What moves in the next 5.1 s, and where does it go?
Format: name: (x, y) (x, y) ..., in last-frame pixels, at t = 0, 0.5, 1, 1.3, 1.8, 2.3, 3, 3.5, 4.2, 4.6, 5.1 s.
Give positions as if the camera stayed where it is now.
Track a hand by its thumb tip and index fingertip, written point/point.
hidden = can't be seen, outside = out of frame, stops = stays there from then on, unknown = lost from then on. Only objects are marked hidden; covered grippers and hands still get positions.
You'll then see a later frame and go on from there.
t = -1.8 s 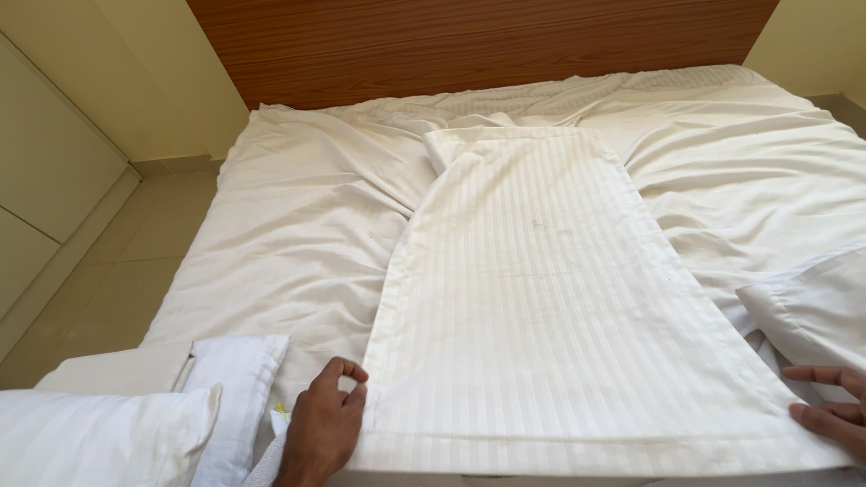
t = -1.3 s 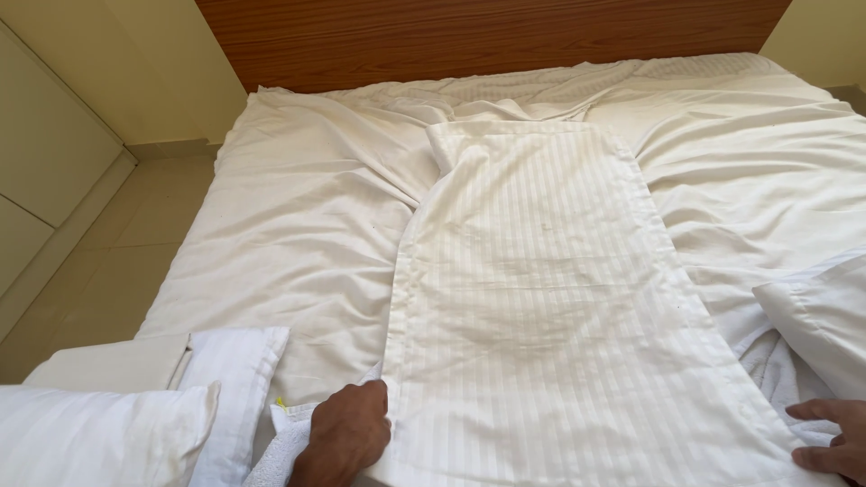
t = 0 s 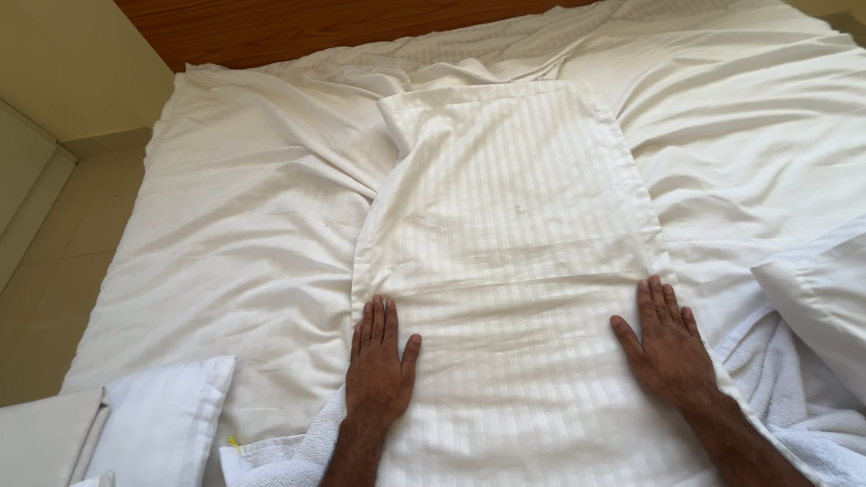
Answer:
left hand: (419, 337)/(388, 300) (428, 330)/(389, 298) (452, 338)/(427, 301) (432, 326)/(399, 294) (502, 342)/(486, 301) (468, 322)/(440, 286) (415, 319)/(376, 293) (504, 376)/(481, 328) (439, 366)/(405, 329) unknown
right hand: (618, 322)/(647, 283) (622, 318)/(668, 279) (572, 336)/(589, 290) (600, 323)/(628, 282) (522, 350)/(513, 305) (521, 327)/(538, 278) (575, 323)/(602, 280) (515, 387)/(515, 337) (572, 367)/(603, 320) (599, 354)/(634, 310) (608, 347)/(659, 311)

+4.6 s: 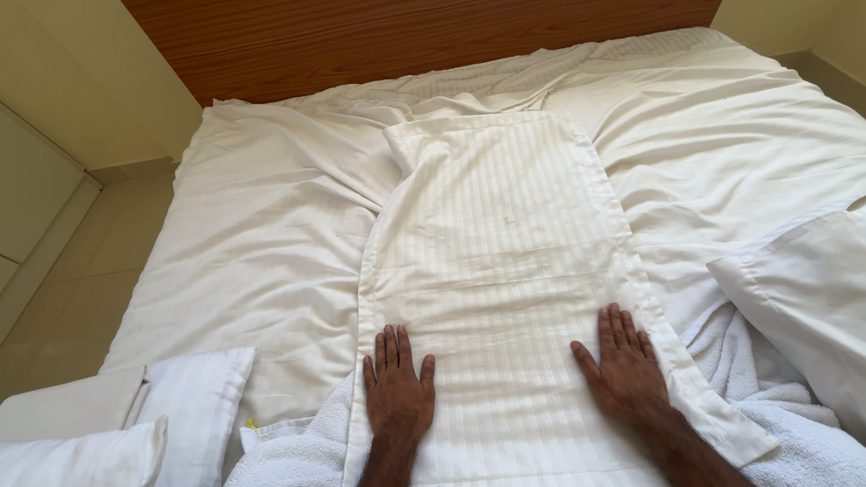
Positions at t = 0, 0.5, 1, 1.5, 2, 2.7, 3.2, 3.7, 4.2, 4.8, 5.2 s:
right hand: (575, 347)/(606, 309) (584, 342)/(629, 310) (522, 328)/(528, 284) (551, 310)/(573, 272) (586, 303)/(620, 271) (572, 335)/(603, 294) (577, 346)/(602, 306) (595, 337)/(629, 306) (558, 336)/(573, 291) (594, 313)/(617, 274) (612, 299)/(643, 271)

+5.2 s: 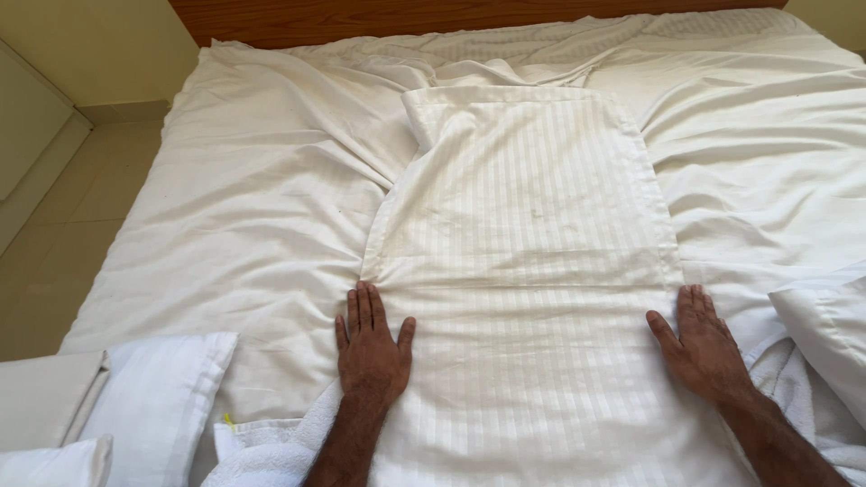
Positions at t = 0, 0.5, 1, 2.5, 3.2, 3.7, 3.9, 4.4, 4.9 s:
white striped pillowcase: (524, 289) (523, 289) (528, 280) (530, 342) stops
left hand: (412, 319)/(370, 287) (371, 292)/(350, 279) (354, 276)/(356, 290) (419, 366)/(387, 327) (421, 362)/(371, 326) (472, 400)/(441, 344) (479, 414)/(447, 359) (423, 369)/(371, 335) (417, 368)/(366, 335)
right hand: (651, 318)/(687, 289) (685, 294)/(694, 298) (708, 284)/(705, 287) (661, 362)/(681, 347) (538, 423)/(544, 361) (528, 420)/(527, 362) (523, 421)/(527, 361) (546, 409)/(568, 354) (628, 357)/(670, 332)

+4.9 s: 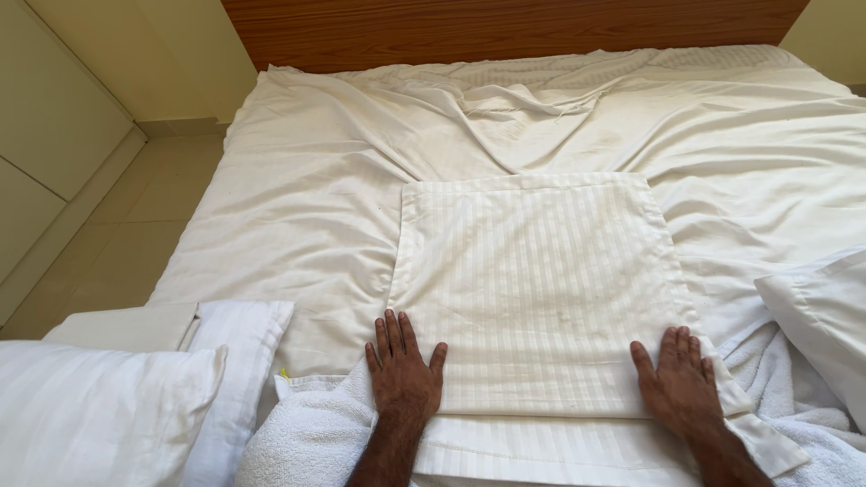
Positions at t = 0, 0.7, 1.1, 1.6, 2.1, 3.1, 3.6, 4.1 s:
left hand: (444, 344)/(399, 314) (540, 398)/(528, 345) (509, 365)/(476, 317) (500, 345)/(491, 313) (447, 326)/(424, 295) (456, 347)/(419, 313) (490, 354)/(452, 316) (531, 392)/(505, 342)
right hand: (633, 347)/(673, 329) (547, 399)/(543, 352) (558, 390)/(564, 344) (514, 354)/(511, 316) (515, 347)/(537, 307) (515, 405)/(539, 354) (541, 403)/(569, 355) (571, 402)/(600, 355)

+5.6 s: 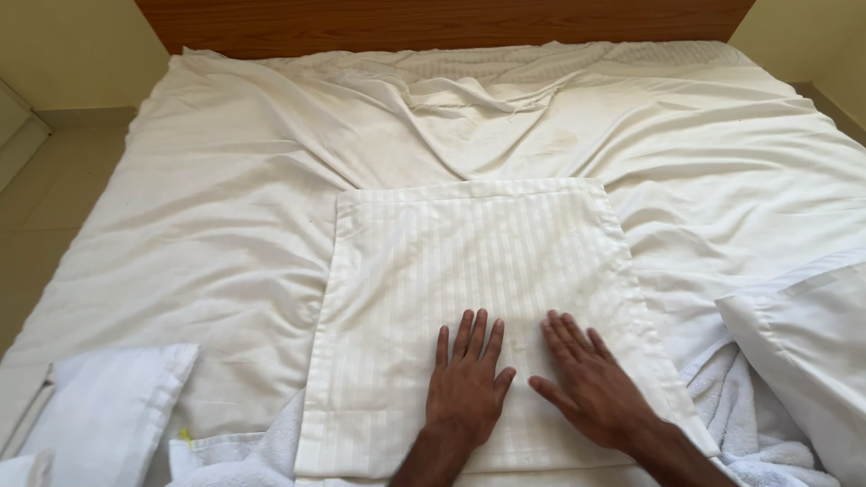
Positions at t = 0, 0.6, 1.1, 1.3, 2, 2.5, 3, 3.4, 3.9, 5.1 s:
left hand: (506, 370)/(487, 324) (450, 356)/(419, 311) (397, 355)/(354, 325) (406, 355)/(363, 323) (415, 345)/(390, 305) (394, 370)/(351, 337) (409, 449)/(373, 385) (389, 480)/(361, 391) outside/(497, 450) (392, 395)/(339, 361)
right hand: (539, 378)/(557, 320) (578, 352)/(609, 315) (605, 350)/(645, 327) (590, 349)/(633, 323) (598, 345)/(628, 310) (621, 367)/(661, 339) (596, 429)/(640, 377) (619, 435)/(668, 385) outside/(522, 440) (599, 410)/(657, 377)

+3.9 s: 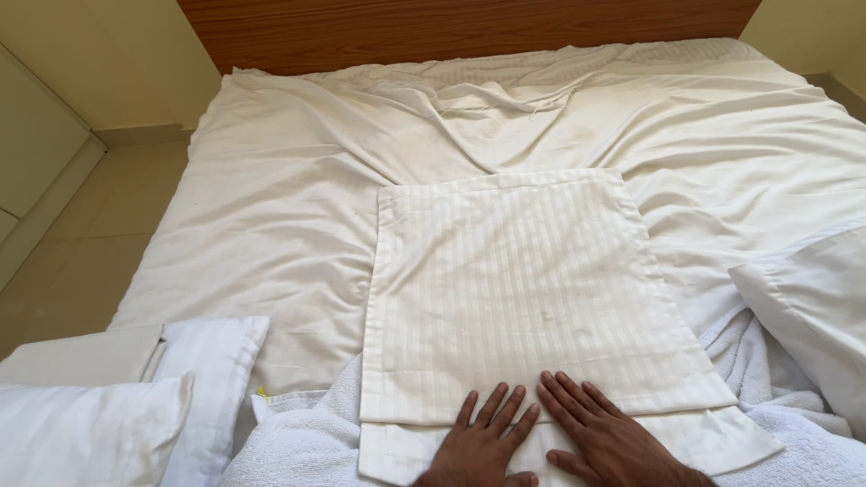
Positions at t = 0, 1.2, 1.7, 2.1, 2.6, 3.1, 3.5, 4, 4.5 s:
white striped pillowcase: (528, 319) (528, 319) (528, 319) (514, 309) (521, 312) (527, 325) (524, 334) (523, 333) (535, 349)
left hand: (526, 470)/(523, 397) (428, 351)/(379, 324) (421, 342)/(398, 306) (374, 306)/(348, 295) (354, 295)/(353, 310) (350, 318)/(351, 334) (354, 320)/(352, 335) (350, 311)/(350, 329) (356, 335)/(353, 354)
right hand: (551, 452)/(545, 386) (615, 363)/(668, 334) (611, 330)/(628, 289) (653, 289)/(668, 286) (676, 285)/(674, 295) (706, 304)/(704, 308) (684, 288)/(680, 298) (688, 297)/(688, 304) (726, 335)/(729, 343)

